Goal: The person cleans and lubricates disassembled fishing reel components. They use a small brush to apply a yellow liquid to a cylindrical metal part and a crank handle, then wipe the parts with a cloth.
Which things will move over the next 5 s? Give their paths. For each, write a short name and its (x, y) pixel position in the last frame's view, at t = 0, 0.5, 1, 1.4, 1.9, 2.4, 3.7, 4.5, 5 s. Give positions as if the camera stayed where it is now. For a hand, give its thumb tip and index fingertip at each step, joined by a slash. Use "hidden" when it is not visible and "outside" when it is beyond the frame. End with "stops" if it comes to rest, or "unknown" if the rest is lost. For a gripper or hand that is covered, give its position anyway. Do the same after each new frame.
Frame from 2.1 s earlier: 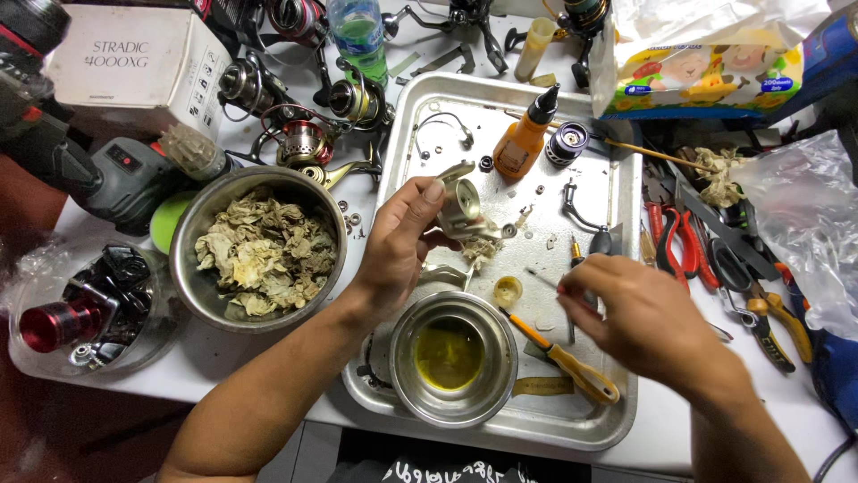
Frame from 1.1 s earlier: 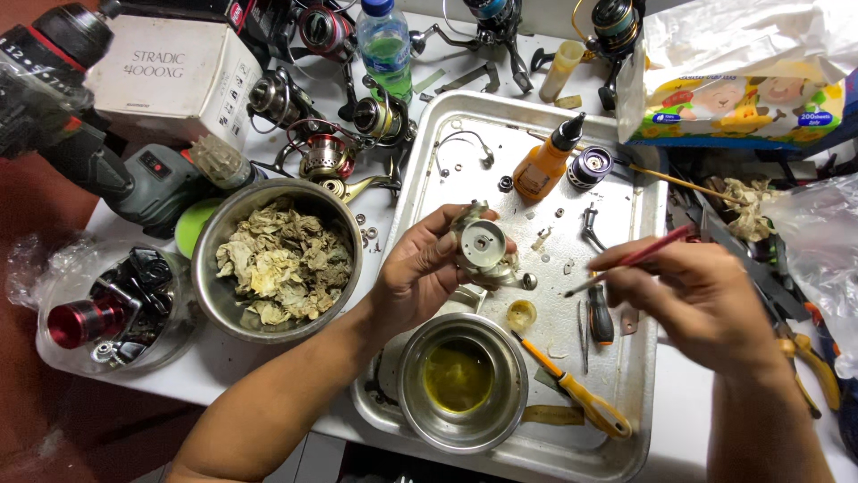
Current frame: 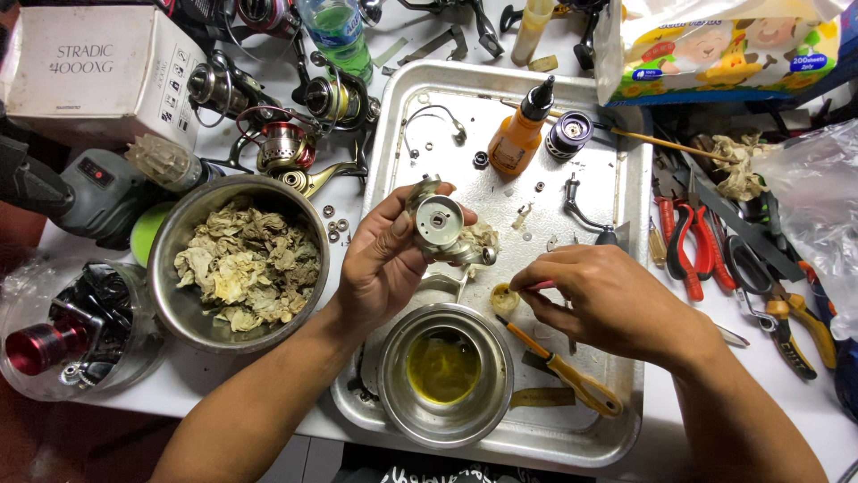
silver fishing reel rotor: (440, 224) (450, 232) (487, 266) (490, 267) (491, 269) (491, 267) (493, 270) stops
small pink-handled brush: (540, 286) (557, 280) (603, 282) (595, 285) (596, 284) (598, 282) (599, 287) (604, 296) (604, 297)
left hand: (408, 220)/(441, 190) (417, 229)/(450, 194) (464, 253)/(498, 236) (465, 257)/(499, 239) (466, 258)/(497, 239) (464, 259)/(496, 238) (466, 262)/(497, 236) stops
right hand: (523, 301)/(515, 292) (536, 302)/(528, 289) (571, 287)/(556, 273) (562, 292)/(543, 275) (563, 287)/(544, 273) (568, 287)/(551, 274) (563, 294)/(548, 279) (567, 297)/(552, 292) (564, 296)/(550, 291)

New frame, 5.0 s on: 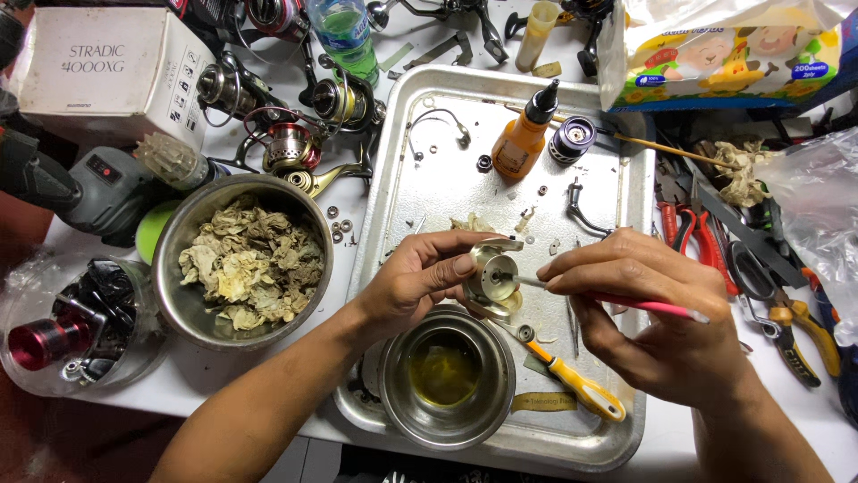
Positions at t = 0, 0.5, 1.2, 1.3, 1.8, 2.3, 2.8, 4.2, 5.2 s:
silver fishing reel rotor: (496, 275) (497, 264) (496, 271) (495, 271) (491, 266) (499, 265) (501, 266) (501, 272) (462, 220)
small pink-handled brush: (606, 297) (693, 275) (643, 284) (638, 285) (644, 291) (624, 277) (642, 285) (625, 311) (565, 270)
left hand: (471, 267)/(502, 242) (490, 289)/(491, 240) (502, 310)/(492, 244) (503, 310)/(492, 244) (503, 294)/(491, 238) (495, 283)/(499, 248) (496, 282)/(496, 246) (500, 294)/(496, 244) (461, 247)/(442, 202)
right hand: (566, 295)/(552, 290) (654, 273)/(639, 261) (603, 280)/(593, 264) (598, 279)/(589, 266) (606, 279)/(595, 272) (588, 268)/(576, 258) (604, 281)/(592, 265) (584, 303)/(575, 291) (548, 286)/(542, 276)

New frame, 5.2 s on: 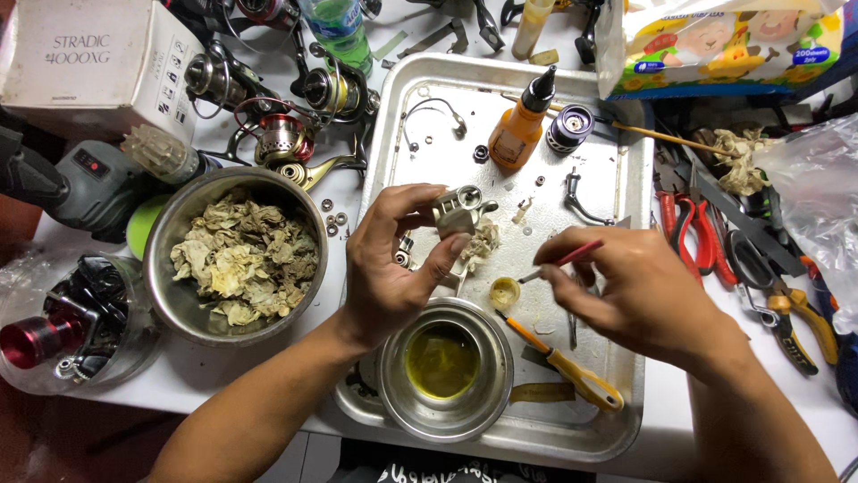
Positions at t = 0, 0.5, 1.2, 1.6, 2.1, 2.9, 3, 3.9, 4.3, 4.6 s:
silver fishing reel rotor: (459, 211) (463, 215) (473, 231) (489, 248) (489, 249) (493, 252) (492, 252) (498, 258) (501, 259) (503, 264)
small pink-handled brush: (563, 260) (531, 282) (587, 261) (639, 270) (629, 275) (651, 262) (646, 265) (615, 293) (641, 283) (632, 283)
left hand: (458, 238)/(438, 192) (462, 241)/(443, 196) (476, 255)/(462, 208) (489, 269)/(481, 224) (491, 270)/(484, 225) (491, 271)/(484, 229) (491, 271)/(484, 228) (494, 271)/(497, 238) (497, 276)/(493, 237) (496, 278)/(499, 242)
right hand: (546, 276)/(540, 267) (518, 302)/(510, 290) (567, 274)/(558, 266) (604, 268)/(584, 253) (590, 272)/(574, 261) (619, 260)/(598, 246) (614, 263)/(592, 250) (574, 282)/(566, 271) (601, 277)/(582, 268) (588, 274)/(575, 262)

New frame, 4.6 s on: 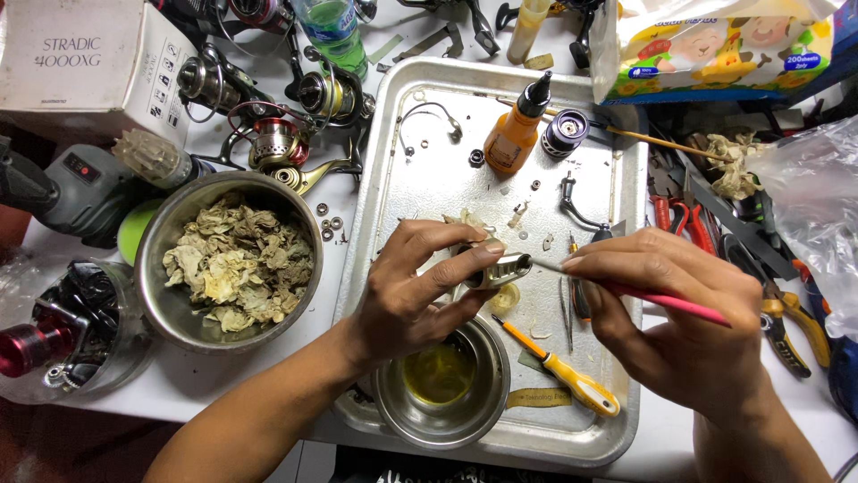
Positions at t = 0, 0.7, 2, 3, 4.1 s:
silver fishing reel rotor: (499, 270) (499, 273) (458, 237) (466, 243) (467, 242)
small pink-handled brush: (627, 290) (646, 277) (666, 258) (597, 263) (582, 285)
left hand: (492, 284)/(495, 248) (494, 288)/(493, 247) (445, 262)/(418, 211) (470, 286)/(426, 235) (472, 281)/(433, 234)
right hand: (583, 281)/(571, 269) (608, 269)/(592, 263) (636, 253)/(605, 212) (563, 262)/(557, 251) (560, 272)/(547, 267)

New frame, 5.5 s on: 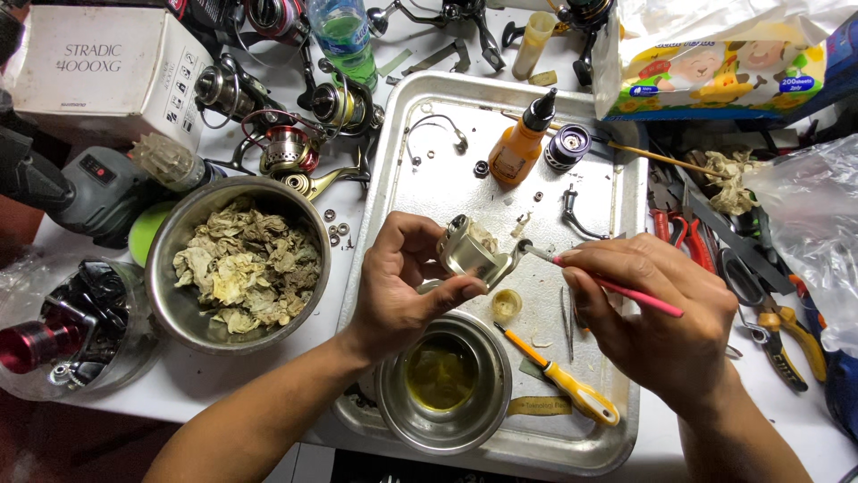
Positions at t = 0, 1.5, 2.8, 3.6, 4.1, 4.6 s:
silver fishing reel rotor: (473, 254) (474, 248) (469, 243) (462, 231) (467, 234) (473, 243)
small pink-handled brush: (603, 282) (612, 283) (641, 273) (537, 298) (554, 289) (598, 259)
left hand: (477, 291)/(442, 241) (466, 270)/(442, 236) (463, 256)/(440, 230) (458, 241)/(431, 217) (462, 248)/(435, 221) (475, 272)/(444, 231)
right hand: (570, 269)/(566, 261) (581, 274)/(577, 265) (607, 256)/(602, 265) (514, 309)/(505, 302) (535, 302)/(532, 293) (573, 254)/(562, 253)

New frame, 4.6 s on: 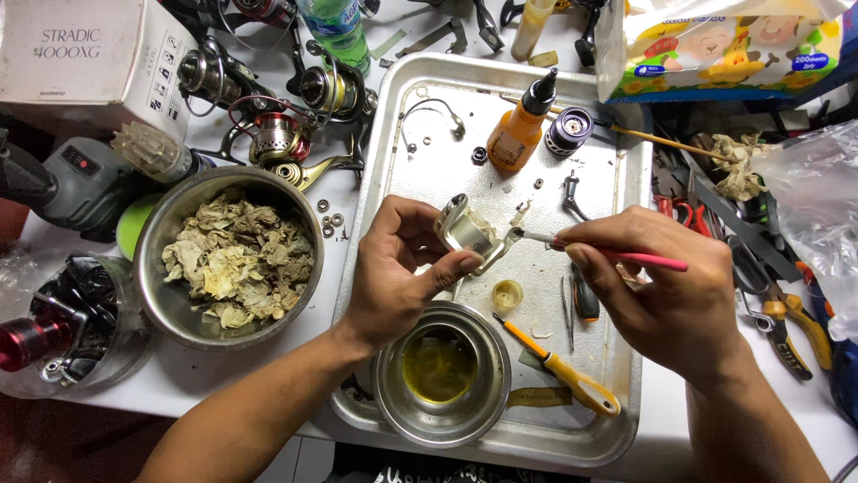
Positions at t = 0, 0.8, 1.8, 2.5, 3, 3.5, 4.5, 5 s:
silver fishing reel rotor: (471, 235) (471, 236) (476, 243) (480, 249) (482, 251) (480, 248) (460, 214) (466, 224)
small pink-handled brush: (601, 251) (589, 255) (587, 264) (584, 269) (589, 265) (576, 274) (687, 290) (702, 338)
left hand: (472, 264)/(440, 222) (476, 267)/(443, 227) (485, 279)/(448, 231) (492, 294)/(454, 240) (494, 297)/(454, 240) (490, 292)/(450, 239) (444, 231)/(428, 192) (451, 251)/(450, 196)
right hand: (575, 246)/(563, 244) (563, 250)/(560, 245) (559, 261)/(557, 257) (550, 259)/(560, 264) (553, 257)/(559, 259) (542, 264)/(555, 262) (700, 322)/(701, 306) (697, 364)/(701, 355)

